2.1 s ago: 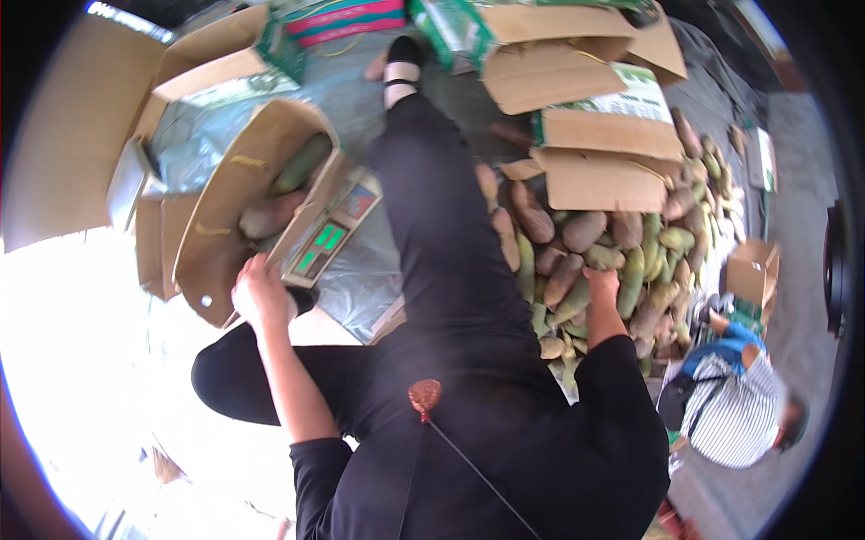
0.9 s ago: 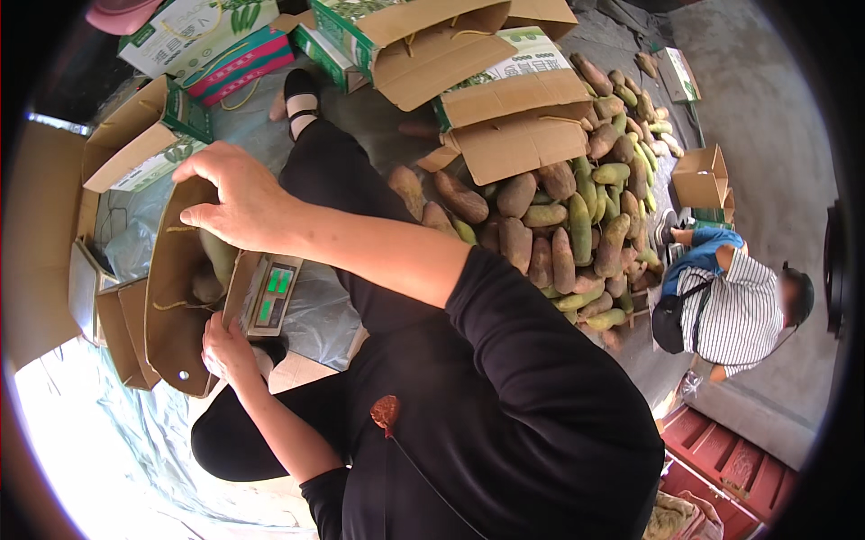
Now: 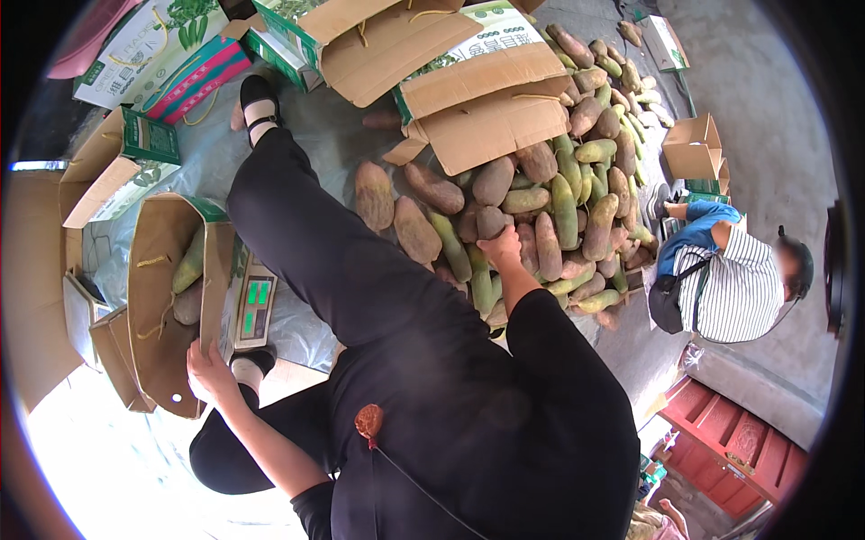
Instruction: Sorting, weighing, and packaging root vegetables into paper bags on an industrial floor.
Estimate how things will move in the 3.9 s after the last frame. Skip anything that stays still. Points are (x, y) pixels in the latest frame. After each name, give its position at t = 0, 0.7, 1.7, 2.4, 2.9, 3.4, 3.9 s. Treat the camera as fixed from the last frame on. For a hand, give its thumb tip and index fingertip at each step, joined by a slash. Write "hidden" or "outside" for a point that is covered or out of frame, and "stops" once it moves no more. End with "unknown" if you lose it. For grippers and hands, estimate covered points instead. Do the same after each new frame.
dark brown root vegetable: (492, 223) (457, 133) (193, 338) stops
reddish-brown root vegetable: hidden hidden hidden (482, 221) (486, 218) (488, 222) (467, 174)
left hand: (209, 343)/(201, 340) (220, 354)/(195, 343) (217, 362)/(208, 364) stops
right hand: (477, 245)/(505, 228) (442, 166)/(454, 129) (159, 341)/(137, 317) (500, 218)/(500, 213) (466, 225)/(494, 226) (478, 222)/(492, 224) (472, 175)/(464, 167)

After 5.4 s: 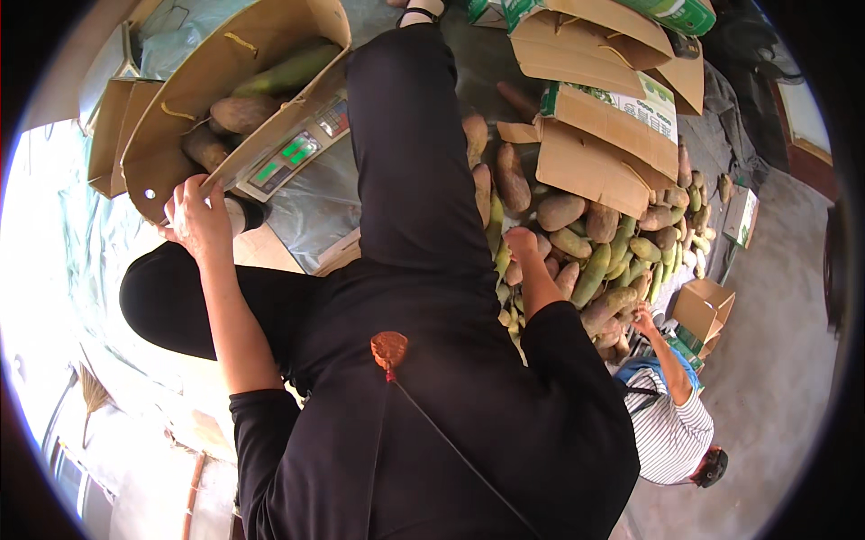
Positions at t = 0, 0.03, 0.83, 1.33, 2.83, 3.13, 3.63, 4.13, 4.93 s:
slender green radish: (495, 223) (495, 223) (495, 223) (513, 220) (516, 178) (517, 179) (518, 174) (518, 154) hidden
left hand: (217, 183)/(205, 180) (219, 180)/(208, 177) (218, 182)/(205, 180) (229, 173)/(217, 171) (235, 173)/(219, 165) (238, 173)/(213, 159) (240, 168)/(218, 154) (220, 166)/(192, 155) (172, 183)/(171, 176)
right hand: (502, 234)/(503, 234) (504, 236)/(506, 236) (486, 232)/(503, 222) (491, 234)/(507, 229) (504, 202)/(524, 185) (510, 200)/(529, 185) (512, 190)/(529, 175) (518, 182)/(536, 164) (370, 16)/outside

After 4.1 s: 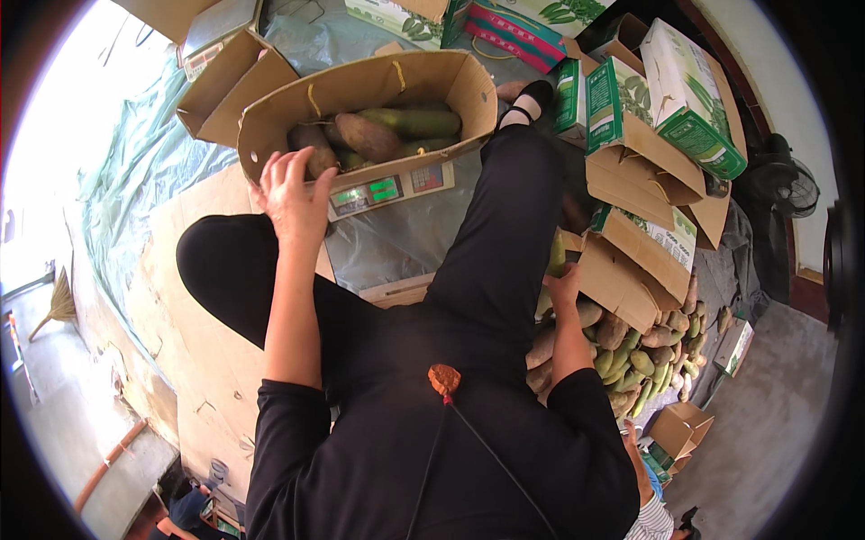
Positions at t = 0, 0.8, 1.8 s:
left hand: (330, 173)/(309, 151) (262, 165)/(259, 158) (273, 148)/(272, 144)
right hand: (545, 277)/(563, 265) (486, 104)/(493, 90) (477, 94)/(485, 82)

